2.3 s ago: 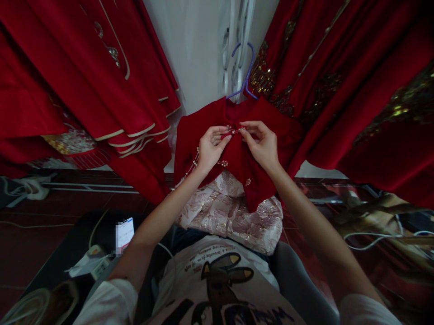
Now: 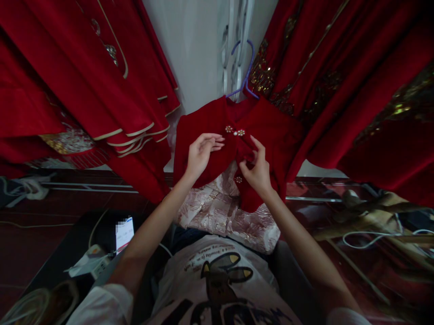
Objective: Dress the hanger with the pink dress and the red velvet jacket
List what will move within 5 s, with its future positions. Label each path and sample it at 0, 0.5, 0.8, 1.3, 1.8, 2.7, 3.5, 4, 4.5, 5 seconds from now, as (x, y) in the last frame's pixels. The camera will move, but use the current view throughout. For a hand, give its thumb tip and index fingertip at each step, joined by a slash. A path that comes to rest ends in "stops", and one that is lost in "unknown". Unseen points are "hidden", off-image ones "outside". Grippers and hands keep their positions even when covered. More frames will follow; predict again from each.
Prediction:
left hand: (214, 137)/(220, 137) (210, 153)/(203, 147) (208, 148)/(202, 146) (211, 146)/(209, 142) (209, 145)/(209, 140) (208, 149)/(208, 145) (201, 151)/(202, 146) (207, 150)/(206, 148) (207, 150)/(206, 149) (202, 150)/(201, 149)
right hand: (241, 161)/(250, 138) (256, 153)/(255, 130) (226, 163)/(215, 151) (212, 151)/(210, 144) (212, 148)/(210, 146) (215, 144)/(211, 143) (228, 169)/(223, 167) (223, 162)/(218, 158) (211, 158)/(206, 148) (218, 157)/(215, 153)

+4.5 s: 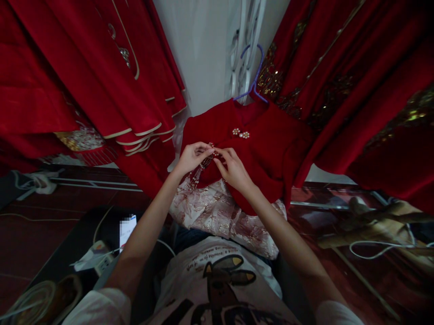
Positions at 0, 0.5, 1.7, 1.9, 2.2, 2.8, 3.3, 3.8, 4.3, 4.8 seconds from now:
left hand: (213, 152)/(213, 151) (209, 151)/(207, 150) (218, 181)/(215, 178) (220, 183)/(217, 179) (218, 181)/(217, 178) (218, 180)/(218, 177) (202, 174)/(203, 171) (220, 183)/(217, 180) (219, 176)/(216, 176) (215, 153)/(216, 151)
right hand: (217, 160)/(213, 149) (224, 159)/(222, 155) (222, 180)/(223, 177) (221, 181)/(222, 178) (222, 179)/(222, 177) (224, 178)/(223, 176) (244, 168)/(242, 167) (223, 181)/(223, 180) (222, 182)/(224, 180) (232, 183)/(233, 181)

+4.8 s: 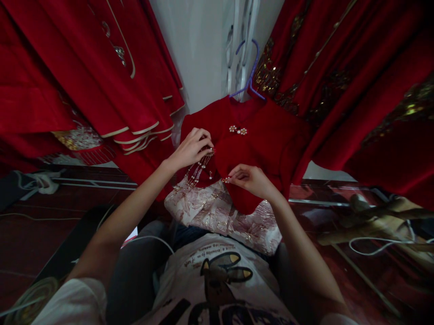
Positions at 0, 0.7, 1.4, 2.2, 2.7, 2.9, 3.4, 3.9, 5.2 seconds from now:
red velvet jacket: (239, 150) (242, 151) (245, 151) (239, 118) (241, 121) (242, 125) (239, 132) (298, 192) (298, 192)
pink brocade dress: (222, 217) (222, 217) (222, 217) (222, 217) (222, 217) (229, 191) (231, 190) (231, 190) (232, 197)
left hand: (211, 151)/(213, 148) (235, 136)/(238, 129) (239, 132)/(240, 134) unknown
right hand: (229, 180)/(230, 178) (238, 189)/(237, 186) (250, 176)/(246, 173) (267, 119)/(284, 118) (265, 118)/(286, 122) (275, 119)/(294, 128) (288, 126)/(298, 136) (306, 117)/(307, 119) (305, 157)/(300, 154)

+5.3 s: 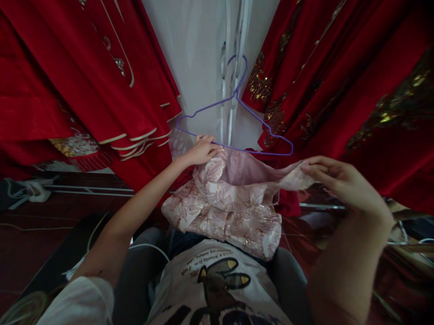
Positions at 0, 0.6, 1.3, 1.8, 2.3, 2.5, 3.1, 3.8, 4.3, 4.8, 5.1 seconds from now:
red velvet jacket: (289, 200) (289, 200) (289, 200) (289, 200) (289, 200) (289, 200) (181, 173) (175, 155) (170, 161) (196, 153) (196, 149)
pink brocade dress: (228, 204) (229, 203) (227, 197) (227, 195) (227, 195) (227, 194) (227, 195) (227, 194) (227, 194) (232, 195) (232, 195)
left hand: (219, 152)/(218, 155) (218, 157)/(217, 158) (185, 136)/(188, 140) (170, 137)/(173, 139) (171, 134)/(174, 138) (183, 120)/(185, 125) (188, 161)/(192, 153) (188, 111)/(183, 113) (198, 116)/(192, 116) (215, 112)/(207, 119) (214, 115)/(208, 126)
right hand: (302, 170)/(298, 168) (305, 145)/(303, 141) (283, 122)/(282, 122) (283, 121)/(282, 121) (282, 121)/(281, 122) (280, 123)/(279, 124) (276, 124)/(276, 127) (285, 119)/(286, 122) (282, 122)/(281, 122) (277, 118)/(274, 126) (254, 115)/(252, 138)

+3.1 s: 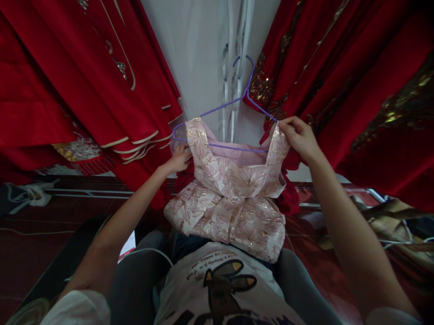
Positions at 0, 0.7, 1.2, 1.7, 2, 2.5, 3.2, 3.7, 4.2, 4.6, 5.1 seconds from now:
red velvet jacket: (184, 175) (179, 159) (174, 163) (199, 155) (200, 151) (227, 129) (232, 130) (231, 132) (238, 143) (237, 148) (235, 152)
pink brocade dress: (231, 197) (231, 195) (231, 196) (236, 196) (235, 196) (226, 215) stops
left hand: (190, 162)/(194, 154) (191, 112)/(185, 115) (201, 118)/(195, 117) (218, 113)/(209, 120) (217, 116)/(211, 128) (213, 117)/(206, 128) (216, 123)/(208, 132) (218, 126)/(210, 133) (218, 149)/(212, 153) (231, 153)/(230, 150) (229, 153)/(230, 150)
right hand: (280, 124)/(279, 128) (289, 120)/(290, 123) (287, 123)/(286, 123) (280, 118)/(278, 127) (257, 116)/(255, 139) (255, 114)/(263, 113) (300, 138)/(306, 131) (235, 148)/(241, 142) (245, 157)/(248, 152) (237, 158)/(247, 142) (241, 149)/(243, 141)

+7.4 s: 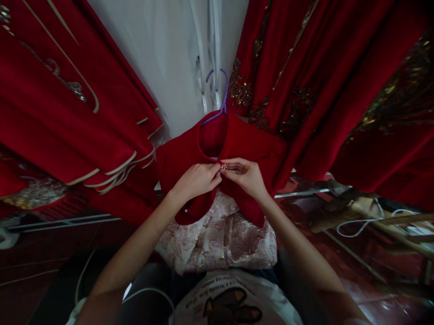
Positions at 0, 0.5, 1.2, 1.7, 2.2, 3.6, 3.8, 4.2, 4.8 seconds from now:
red velvet jacket: (220, 167) (220, 171) (224, 179) (227, 187) (224, 180) stops
left hand: (218, 174)/(218, 175) (218, 171)/(212, 173) (225, 189)/(229, 183) (213, 207)/(213, 202) (191, 195)/(185, 186) (194, 192)/(191, 185) (195, 193)/(191, 186) (194, 193)/(190, 188) (201, 223)/(200, 214)
right hand: (223, 172)/(222, 163) (221, 168)/(225, 163) (244, 195)/(239, 185) (229, 220)/(226, 207) (224, 218)/(222, 206) (194, 187)/(195, 184) (195, 187)/(196, 184) (195, 188)/(195, 184) (215, 222)/(216, 207)

